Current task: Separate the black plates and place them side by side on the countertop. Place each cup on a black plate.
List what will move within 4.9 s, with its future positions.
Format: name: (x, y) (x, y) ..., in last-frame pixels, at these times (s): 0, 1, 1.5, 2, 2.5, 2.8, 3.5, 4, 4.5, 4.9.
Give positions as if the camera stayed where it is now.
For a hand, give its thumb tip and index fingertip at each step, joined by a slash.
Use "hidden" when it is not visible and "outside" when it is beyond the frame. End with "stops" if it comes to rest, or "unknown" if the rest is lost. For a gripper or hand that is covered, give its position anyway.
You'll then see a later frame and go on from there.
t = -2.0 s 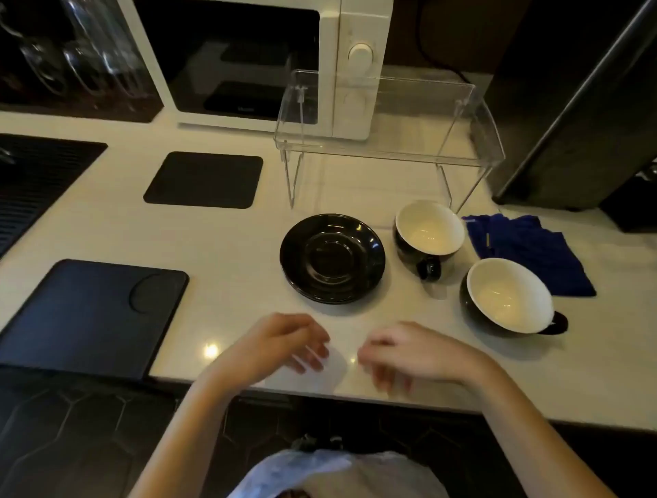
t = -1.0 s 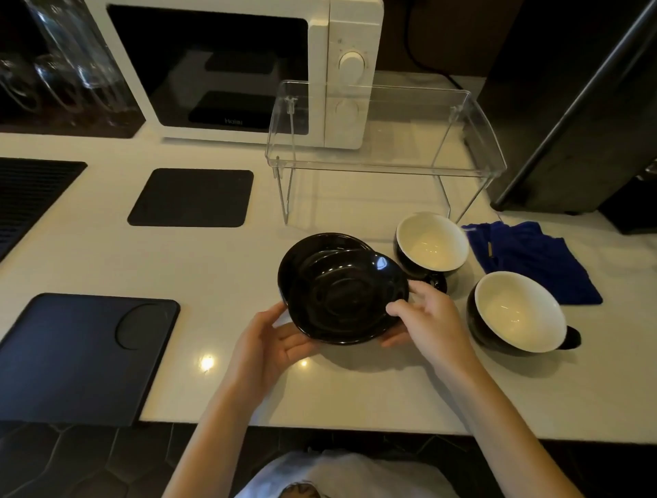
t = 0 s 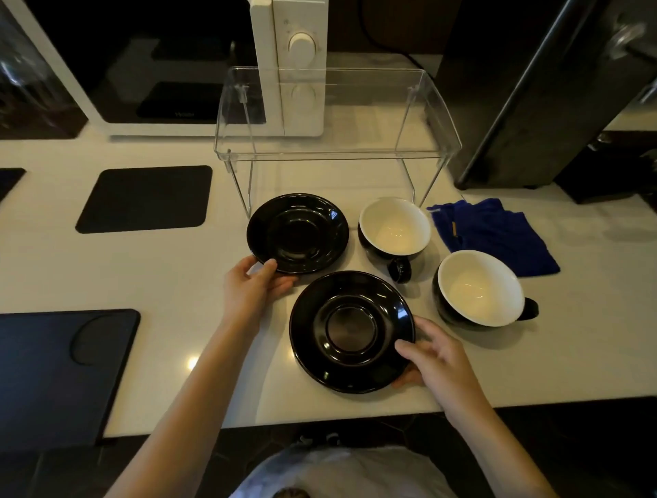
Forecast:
black saucer: (352, 332) (362, 345) (362, 345) (362, 345) (362, 345) (362, 345) (362, 345) (362, 345) (362, 345) (352, 366)
black saucer: (298, 233) (306, 258) stops
black cup with white interior: (394, 233) (394, 233) (394, 233) (394, 230) (378, 215) (316, 214) (297, 219) (297, 221) stops
black cup with white interior: (479, 291) (479, 291) (473, 289) (471, 290) (472, 268) (406, 278) (351, 308) stops
left hand: (272, 260)/(268, 250) (279, 259)/(273, 251) (410, 271)/(409, 278) (400, 259)/(405, 267) (364, 231)/(377, 252) (301, 235)/(313, 255) (284, 242)/(295, 262) (285, 247)/(297, 264) (275, 267)/(276, 254) (295, 328)/(300, 313)
right hand: (394, 344)/(394, 316) (421, 320)/(416, 301) (524, 294)/(529, 281) (510, 295)/(507, 302) (513, 276)/(508, 284) (447, 276)/(442, 280) (385, 299)/(384, 301) (387, 300)/(384, 301) (417, 295)/(404, 295) (406, 334)/(398, 317)

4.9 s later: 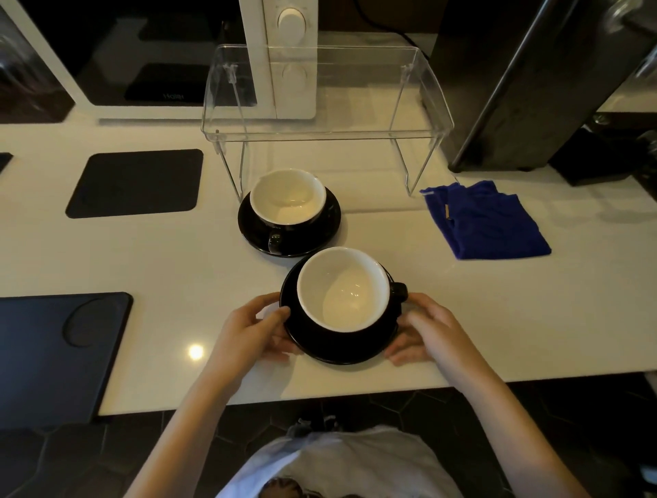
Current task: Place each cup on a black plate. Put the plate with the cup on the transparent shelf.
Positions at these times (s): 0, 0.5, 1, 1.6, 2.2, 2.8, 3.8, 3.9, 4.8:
black saucer: (340, 344) (351, 337) (384, 185) (382, 65) (372, 94) (375, 86) (380, 84) stops
black cup with white interior: (343, 291) (353, 277) (387, 116) (387, 20) (375, 55) (377, 46) (385, 42) stops
left hand: (286, 309)/(291, 295) (293, 313)/(299, 289) (311, 170)/(314, 156) (330, 70)/(331, 72) (333, 98)/(326, 101) (365, 112)/(345, 57) (376, 102)/(342, 61) (376, 102)/(343, 62) (230, 230)/(225, 217)
right hand: (396, 314)/(388, 298) (398, 314)/(390, 291) (439, 175)/(432, 156) (433, 73)/(426, 63) (417, 92)/(413, 83) (439, 102)/(438, 92) (441, 102)/(437, 93) (440, 102)/(437, 93) (339, 217)/(344, 209)

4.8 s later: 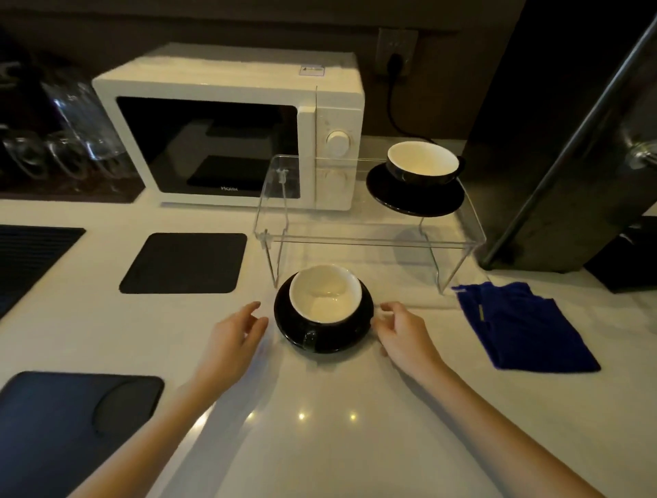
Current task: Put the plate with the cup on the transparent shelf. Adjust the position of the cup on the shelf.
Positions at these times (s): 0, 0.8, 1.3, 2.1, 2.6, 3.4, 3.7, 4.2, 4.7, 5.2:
black saucer: (324, 335) (324, 348) (314, 297) (317, 211) (317, 219) (317, 213) (317, 205) (317, 195) stops
black cup with white interior: (325, 300) (326, 304) (316, 239) (317, 177) (319, 184) (320, 180) (320, 172) (319, 164) stops
left hand: (266, 321)/(262, 305) (279, 339)/(287, 334) (252, 290)/(262, 286) (274, 208)/(277, 209) (272, 207)/(272, 212) (255, 225)/(273, 226) stops
right hand: (372, 315)/(377, 305) (369, 335)/(361, 331) (370, 277)/(361, 278) (355, 202)/(350, 210) (355, 208)/(360, 209) (329, 232)/(340, 223) (330, 224)/(342, 214) (330, 214)/(342, 207) (300, 230)/(301, 230) (305, 227)/(306, 226)

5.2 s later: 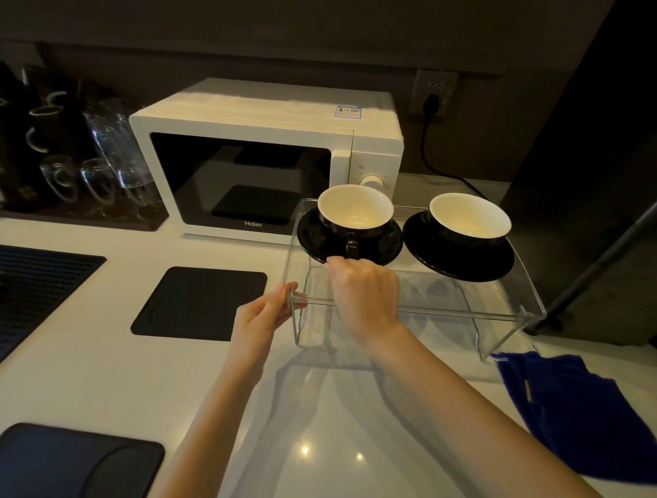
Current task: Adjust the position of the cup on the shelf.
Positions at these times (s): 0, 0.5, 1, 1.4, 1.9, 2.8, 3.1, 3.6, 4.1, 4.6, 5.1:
left hand: (281, 284)/(301, 282) (279, 285)/(298, 281) (280, 284)/(300, 283) (280, 282)/(299, 281) (280, 281)/(301, 282) (392, 303)/(384, 294) (392, 304)/(385, 294) (390, 304)/(384, 293) (392, 303)/(385, 292) (388, 303)/(381, 303) (330, 299)/(330, 286)
right hand: (333, 281)/(335, 281) (332, 270)/(341, 270) (346, 265)/(356, 250) (368, 265)/(370, 251) (376, 262)/(372, 244) (487, 278)/(488, 264) (483, 276)/(486, 261) (471, 282)/(483, 272) (452, 276)/(459, 258) (343, 255)/(345, 258) (363, 259)/(360, 248)

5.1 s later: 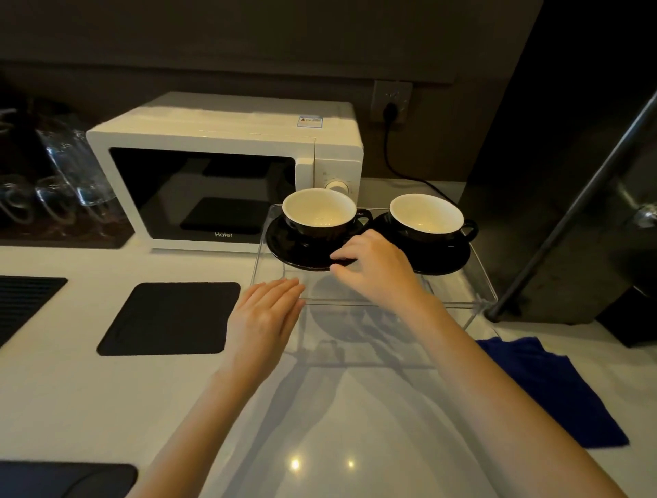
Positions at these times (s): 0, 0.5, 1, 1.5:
right hand: (330, 260)/(327, 250) (320, 265)/(323, 258) (315, 265)/(319, 257) (352, 255)/(342, 246)

